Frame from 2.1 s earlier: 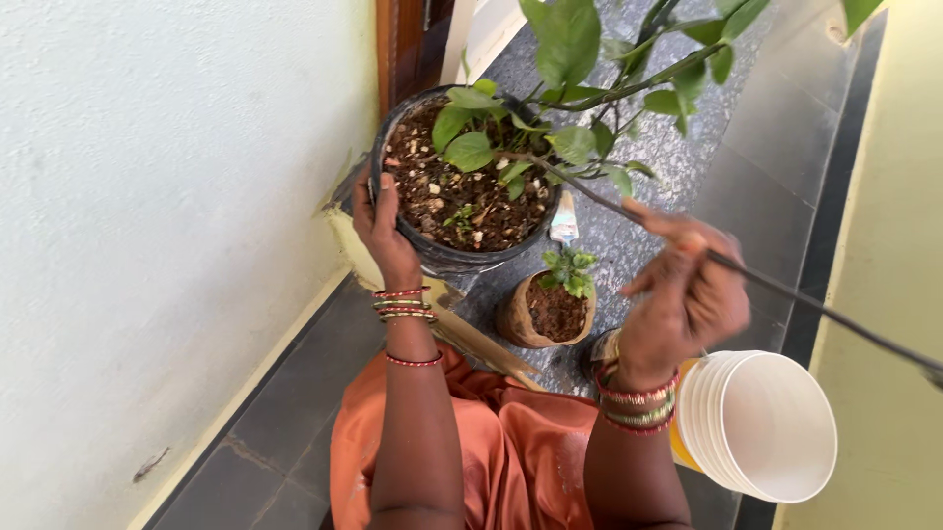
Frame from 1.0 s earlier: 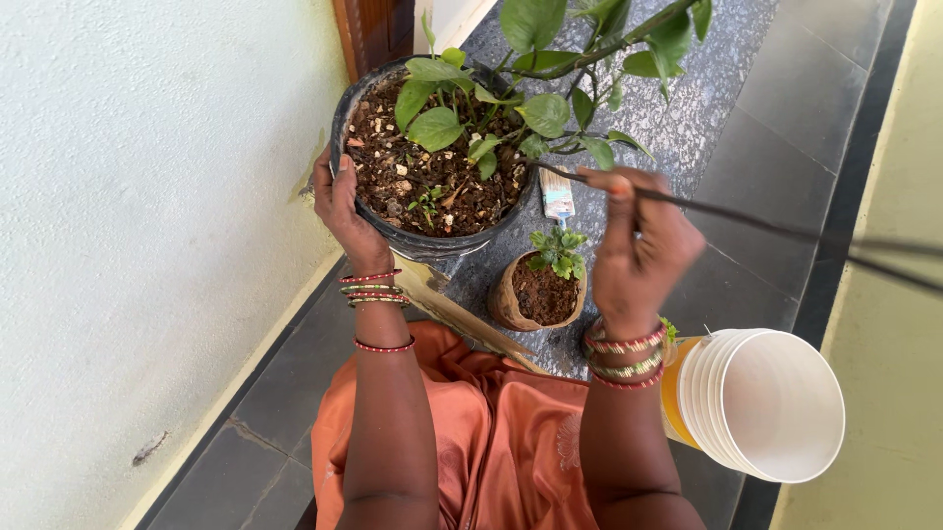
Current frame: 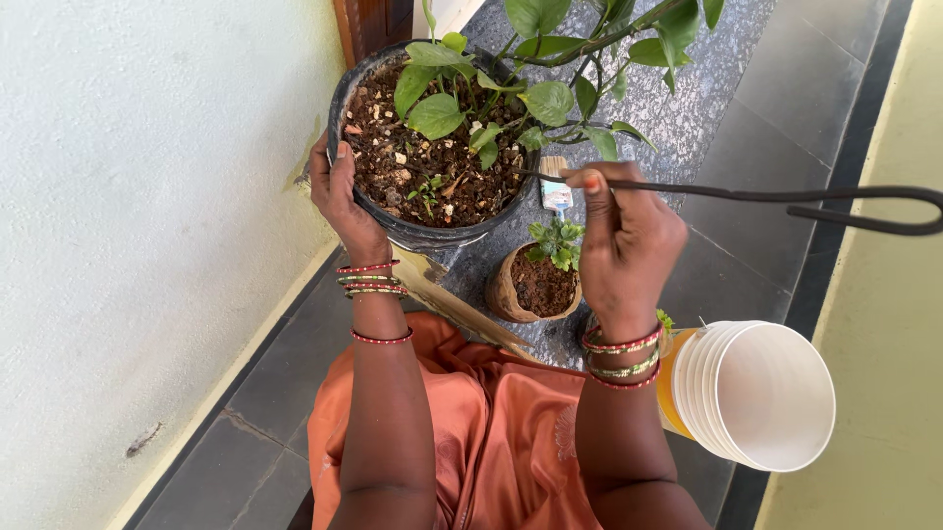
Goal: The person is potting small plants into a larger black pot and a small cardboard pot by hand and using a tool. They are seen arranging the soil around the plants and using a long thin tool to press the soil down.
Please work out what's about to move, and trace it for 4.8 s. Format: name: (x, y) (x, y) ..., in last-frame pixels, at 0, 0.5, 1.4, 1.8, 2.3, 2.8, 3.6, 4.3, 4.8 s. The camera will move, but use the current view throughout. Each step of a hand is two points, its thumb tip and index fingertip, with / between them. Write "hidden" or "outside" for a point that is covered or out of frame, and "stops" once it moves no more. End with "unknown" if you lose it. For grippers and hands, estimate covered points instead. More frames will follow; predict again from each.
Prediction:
long thin metal rod with looped handle: (710, 191) (720, 229) (674, 202) (680, 192) (710, 233) (628, 235) (625, 192) (612, 198) (631, 222)
right hand: (590, 170)/(577, 180) (645, 198)/(612, 197) (558, 197)/(543, 203) (578, 185)/(558, 191) (634, 203)/(605, 198) (531, 202)/(507, 203) (508, 188)/(492, 193) (504, 187)/(486, 192) (543, 190)/(518, 188)

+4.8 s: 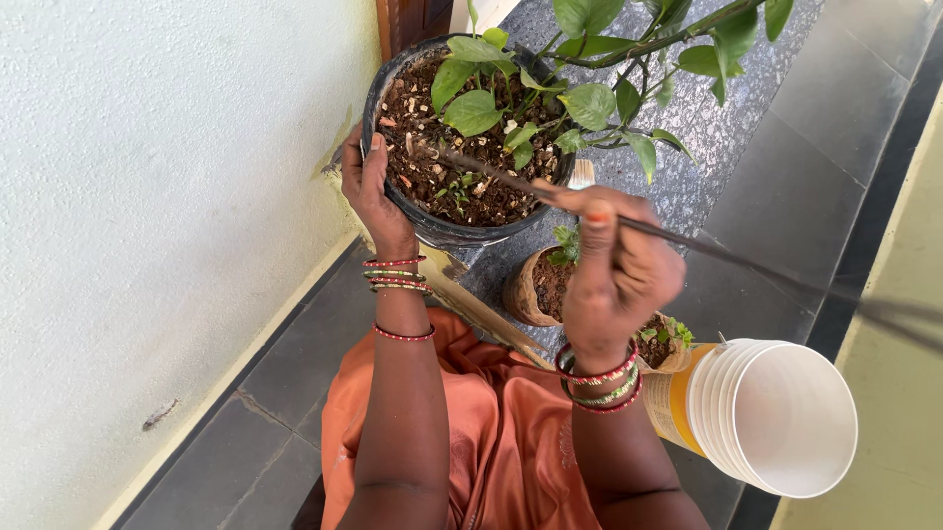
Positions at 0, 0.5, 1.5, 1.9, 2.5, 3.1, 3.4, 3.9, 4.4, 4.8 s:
long thin metal rod with looped handle: (678, 238) (675, 219) (673, 230) (679, 240) (666, 203) (661, 196) (669, 219) (679, 218) (680, 222) (674, 216)
right hand: (589, 199)/(561, 195) (576, 199)/(553, 197) (587, 196)/(563, 192) (591, 205)/(566, 202) (565, 187)/(545, 188) (566, 187)/(546, 190) (571, 197)/(549, 197) (581, 190)/(558, 190) (604, 198)/(577, 193) (550, 186)/(528, 188)

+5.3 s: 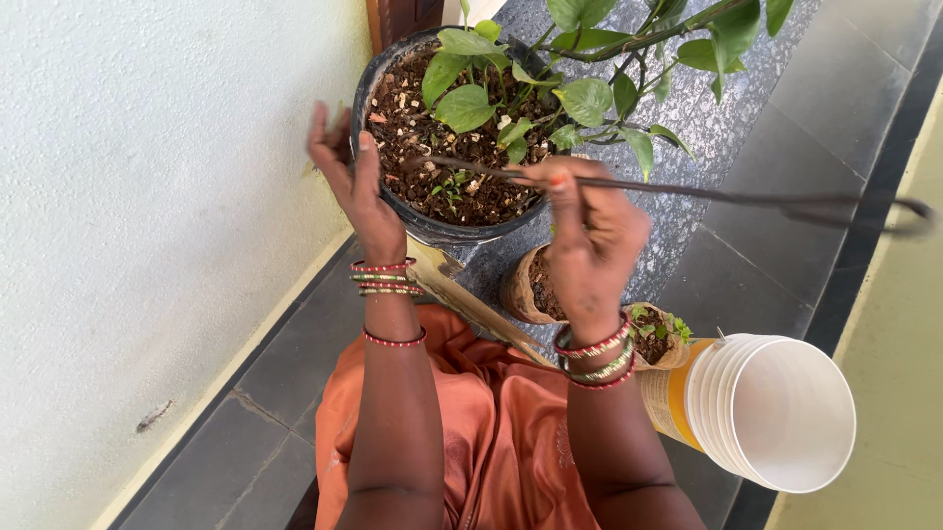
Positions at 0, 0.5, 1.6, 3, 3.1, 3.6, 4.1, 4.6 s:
long thin metal rod with looped handle: (657, 188) (742, 198) (741, 199) (723, 216) (734, 229) (727, 199) (767, 231) (756, 198)
left hand: (364, 139)/(329, 107) (450, 184)/(452, 180) (406, 156)/(404, 154) (375, 148)/(368, 139) (374, 149)/(369, 136) (374, 147)/(370, 131) (364, 145)/(363, 131) (360, 145)/(360, 134)
right hand: (560, 170)/(538, 176) (674, 172)/(653, 179) (661, 172)/(637, 185) (615, 183)/(595, 190) (636, 188)/(611, 194) (620, 178)/(602, 181) (663, 179)/(633, 192) (640, 175)/(626, 176)

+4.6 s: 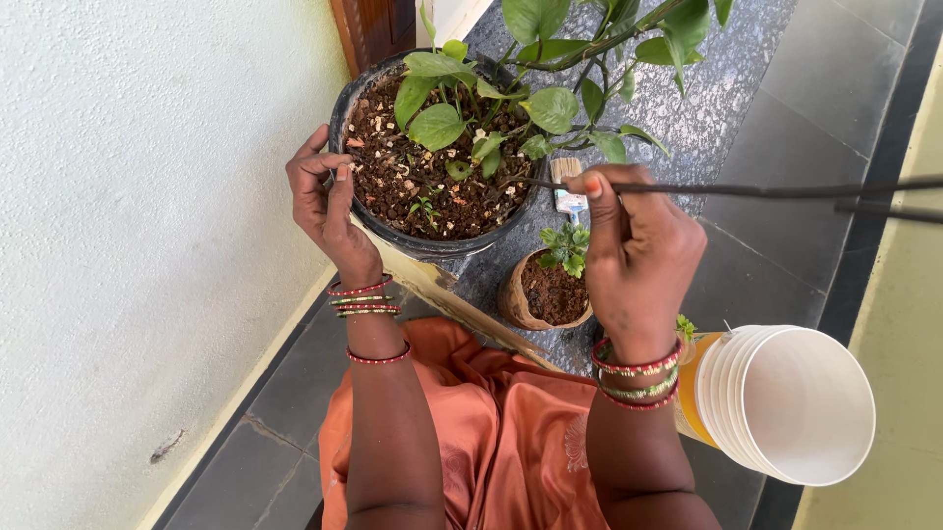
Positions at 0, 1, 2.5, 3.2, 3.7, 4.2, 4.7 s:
long thin metal rod with looped handle: (713, 188) (726, 176) (749, 207) (744, 197) (728, 181) (722, 182) (695, 198)
right hand: (601, 175)/(589, 178) (606, 170)/(590, 174) (647, 179)/(617, 186) (638, 167)/(613, 172) (626, 174)/(598, 186) (619, 182)/(591, 191) (598, 187)/(579, 204)

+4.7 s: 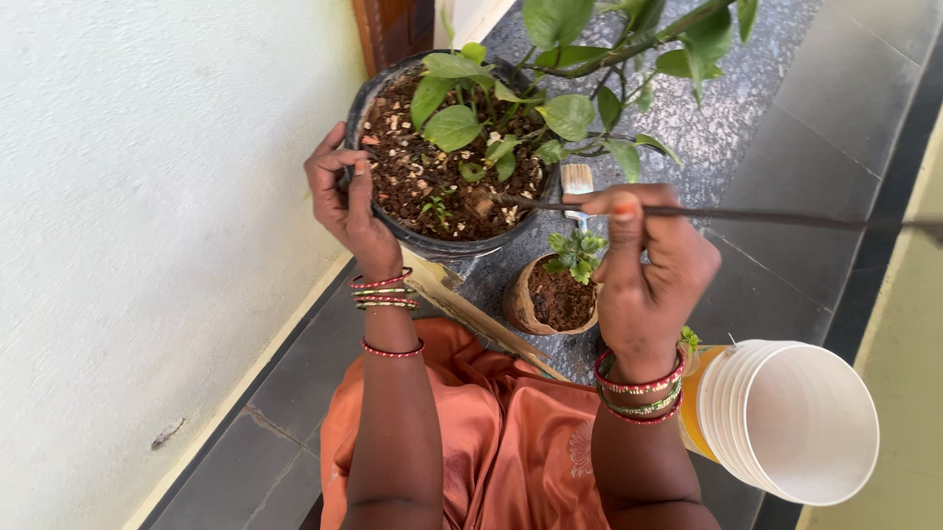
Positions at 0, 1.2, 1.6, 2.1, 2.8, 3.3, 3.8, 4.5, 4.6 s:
long thin metal rod with looped handle: (716, 213) (607, 217) (601, 193) (628, 213) (610, 192) (641, 202) (631, 204) (619, 206) (625, 220)
left hand: (359, 162)/(359, 157) (335, 171)/(368, 157) (338, 170)/(363, 159) (334, 173)/(363, 158) (392, 182)/(400, 171) (394, 184)/(400, 182) (321, 177)/(352, 135) (367, 159)/(368, 152) (373, 160)/(367, 167)
right hand: (619, 198)/(598, 213) (500, 198)/(477, 202) (503, 184)/(480, 190) (536, 187)/(509, 186) (511, 179)/(495, 182) (543, 183)/(526, 183) (524, 187)/(501, 190) (507, 196)/(490, 199) (526, 196)/(502, 197)

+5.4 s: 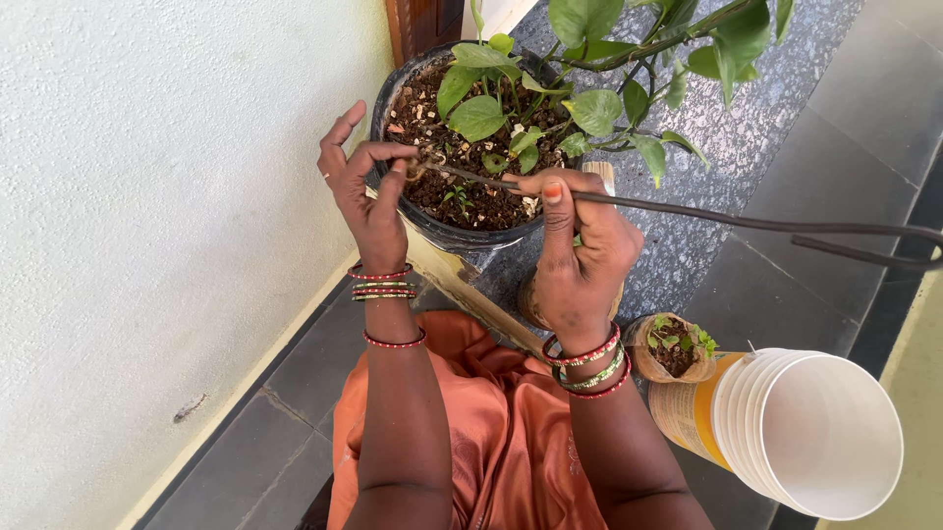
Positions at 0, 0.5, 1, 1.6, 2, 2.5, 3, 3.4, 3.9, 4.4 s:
long thin metal rod with looped handle: (660, 208) (683, 225) (630, 232) (610, 166) (281, 55) (270, 83) (277, 95) (264, 105) (306, 84) (324, 83)
left hand: (403, 166)/(411, 155) (408, 171)/(411, 167) (364, 158)/(385, 128) (450, 177)/(445, 142) (386, 107)/(384, 84) (362, 119)/(361, 104) (360, 119)/(359, 99) (334, 109)/(340, 95) (359, 110)/(361, 95) (371, 108)/(372, 102)
right hand: (552, 179)/(532, 186) (624, 199)/(596, 185) (529, 191)/(504, 189) (500, 163)/(490, 154) (630, 197)/(606, 179) (579, 219)/(569, 200) (571, 210)/(569, 196) (568, 214)/(565, 196) (544, 243)/(584, 203) (527, 234)/(557, 193)

